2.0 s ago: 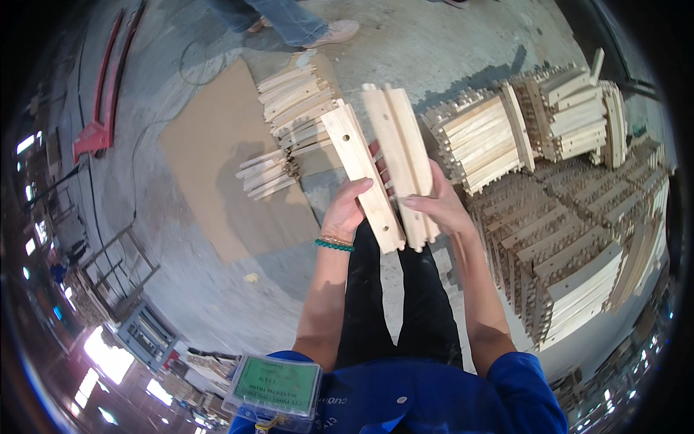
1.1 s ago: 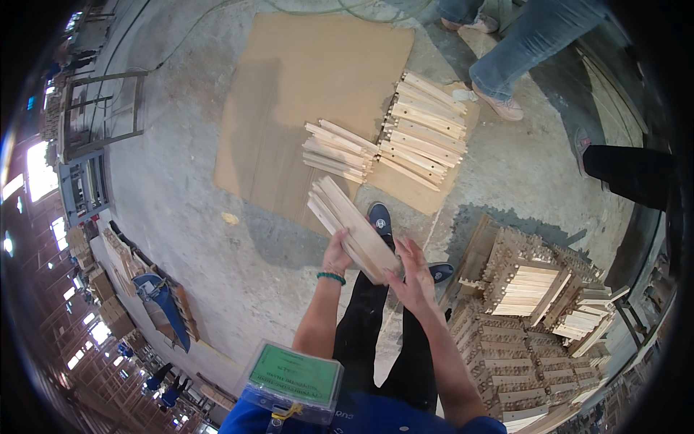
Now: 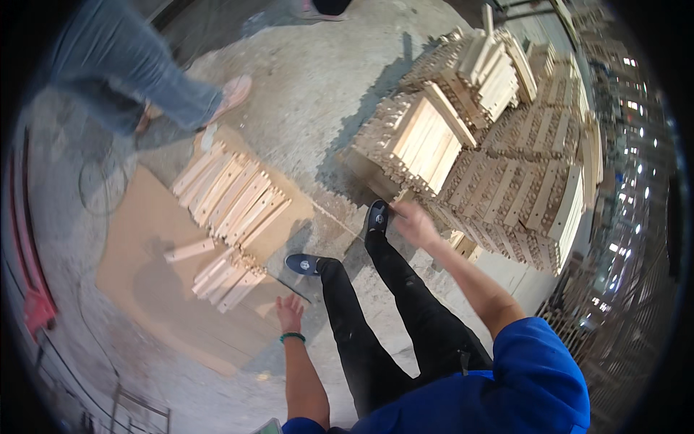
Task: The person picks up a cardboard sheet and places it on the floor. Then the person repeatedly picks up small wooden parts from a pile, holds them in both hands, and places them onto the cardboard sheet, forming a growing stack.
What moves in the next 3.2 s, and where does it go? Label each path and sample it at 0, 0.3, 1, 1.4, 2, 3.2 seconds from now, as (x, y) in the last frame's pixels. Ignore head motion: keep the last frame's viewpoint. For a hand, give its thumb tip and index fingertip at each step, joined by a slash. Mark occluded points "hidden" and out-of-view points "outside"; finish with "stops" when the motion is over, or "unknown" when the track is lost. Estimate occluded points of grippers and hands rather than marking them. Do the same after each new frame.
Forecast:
bundle of curved wooden slats: (439, 161) (439, 161) (439, 161) (450, 155) (474, 174) (327, 200)
left hand: (283, 290)/(282, 285) (329, 270)/(316, 263) (413, 183)/(397, 186) (422, 191)/(419, 195) (450, 180)/(436, 177) (315, 204)/(308, 175)
right hand: (400, 218)/(397, 203) (458, 140)/(469, 121) (448, 181)/(449, 183) (431, 172)/(453, 172) (472, 193)/(457, 181) (399, 246)/(367, 199)

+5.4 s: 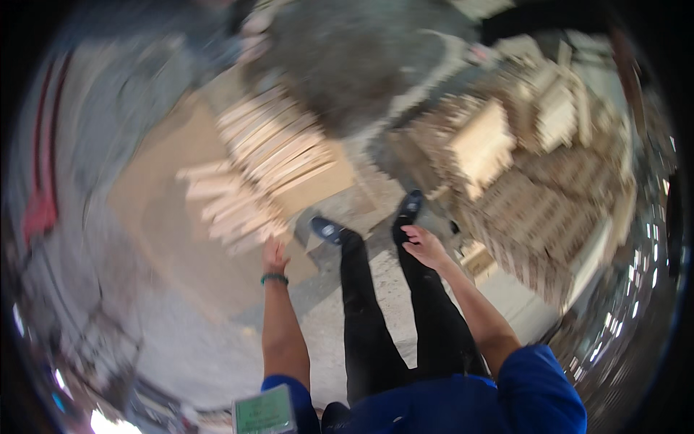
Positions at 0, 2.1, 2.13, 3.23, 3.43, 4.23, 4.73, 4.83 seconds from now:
bundle of curved wooden slats: hidden (449, 191) (444, 193) (355, 210) (345, 210) (322, 224) (281, 254) (284, 247)
left hand: (278, 238)/(273, 225) (475, 203)/(471, 185) (470, 207)/(468, 188) (263, 221)/(317, 185) (252, 218)/(296, 187) (288, 250)/(272, 231) (266, 279)/(275, 253) (275, 273)/(275, 250)
right hand: (406, 245)/(406, 227) (526, 230)/(494, 200) (525, 232)/(491, 199) (413, 245)/(379, 217) (402, 242)/(371, 217) (337, 258)/(321, 241) (291, 278)/(279, 244) (292, 283)/(280, 245)

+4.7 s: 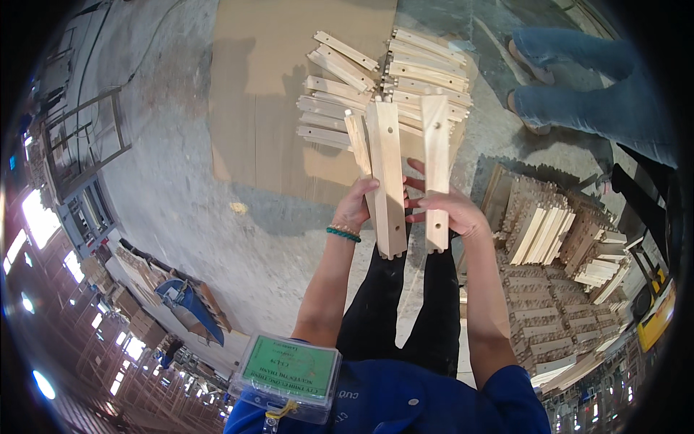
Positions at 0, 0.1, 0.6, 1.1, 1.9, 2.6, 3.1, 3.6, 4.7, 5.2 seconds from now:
bundle of curved wooden slats: (393, 176) (393, 172) (316, 167) (331, 114) (340, 108) stops
bundle of curved wooden slats: hidden hidden hidden hidden (533, 225) (535, 230) (525, 228) (530, 227) (525, 242) (522, 224)
left hand: (381, 186)/(396, 172) (384, 188)/(388, 168) (331, 176)/(342, 168) (324, 117)/(329, 114) (414, 212)/(409, 206) (484, 241)/(477, 229) (528, 250)/(515, 224) (524, 230)/(510, 224) (523, 241)/(519, 236) (528, 229)/(525, 214)
right hand: (423, 207)/(414, 170) (402, 209)/(406, 170) (348, 193)/(345, 158) (379, 148)/(378, 127) (518, 244)/(542, 243) (518, 243)/(541, 245) (524, 258)/(516, 256) (514, 248)/(541, 244) (530, 272)/(522, 252) (530, 261)/(520, 234)

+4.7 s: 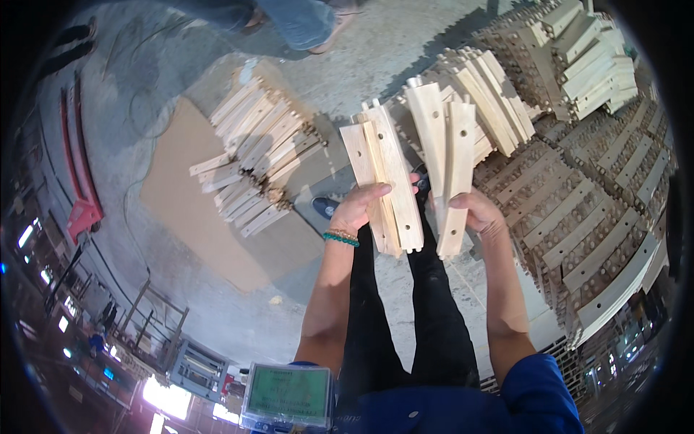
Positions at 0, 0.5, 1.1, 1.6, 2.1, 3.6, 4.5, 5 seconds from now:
bundle of curved wooden slats: (410, 174) (348, 178) (308, 212) (294, 218) (292, 214) (233, 200) stops
left hand: (387, 186)/(399, 174) (313, 208)/(316, 184) (272, 241)/(284, 226) (237, 263)/(262, 222) (249, 248)/(262, 230) (285, 250)/(284, 242) (342, 207)/(336, 195) (328, 237)/(326, 225)
right hand: (450, 201)/(429, 181) (378, 222)/(361, 192) (309, 269)/(301, 223) (271, 260)/(272, 215) (248, 252)/(259, 228) (356, 221)/(356, 208) (441, 136)/(485, 138) (437, 142)/(485, 144)

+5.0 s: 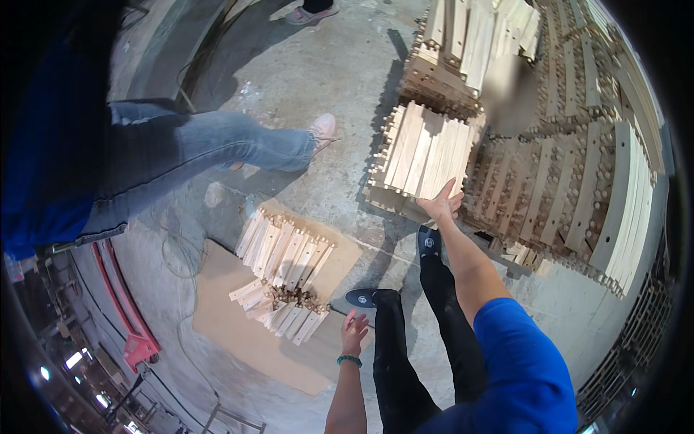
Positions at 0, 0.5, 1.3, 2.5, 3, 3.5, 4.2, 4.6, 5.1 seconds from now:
bundle of curved wooden slats: (447, 161) (457, 160) (462, 166) (294, 300) (288, 314) (284, 319) (275, 329) (276, 339) (269, 348)
left hand: (360, 316)/(357, 307) (386, 298)/(382, 290) (394, 278)/(388, 271) (297, 306)/(313, 278) (283, 316)/(295, 299) (267, 333)/(277, 311) (273, 346)/(270, 322) (239, 391)/(239, 338) (235, 389)/(229, 355)
right hand: (420, 200)/(460, 178) (436, 198)/(474, 174) (455, 194)/(483, 170) (316, 343)/(299, 297) (307, 323)/(301, 294) (302, 337)/(294, 301) (289, 351)/(278, 310) (311, 333)/(304, 314) (305, 332)/(302, 314)

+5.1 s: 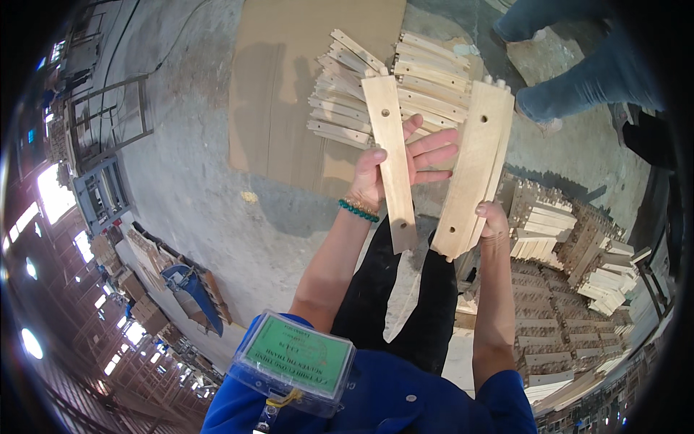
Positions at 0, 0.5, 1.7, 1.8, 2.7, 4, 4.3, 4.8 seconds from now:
bundle of curved wooden slats: (439, 168) (351, 158) (349, 115) stops
bundle of curved wooden slats: (548, 219) (548, 219) (548, 219) (548, 219) (544, 230) (520, 217) (506, 199) (478, 187)
left hand: (391, 154)/(426, 118) (347, 160)/(353, 159) (355, 115)/(353, 124) (364, 130)/(357, 138) (535, 222)/(535, 207) (494, 201)/(498, 190) (493, 186)/(496, 173) (470, 178)/(486, 171)
right hand: (473, 207)/(461, 180) (378, 164)/(380, 141) (419, 179)/(419, 171) (446, 206)/(448, 200) (535, 225)/(546, 245) (563, 266)/(559, 227) (535, 244)/(533, 204) (528, 236)/(514, 205)

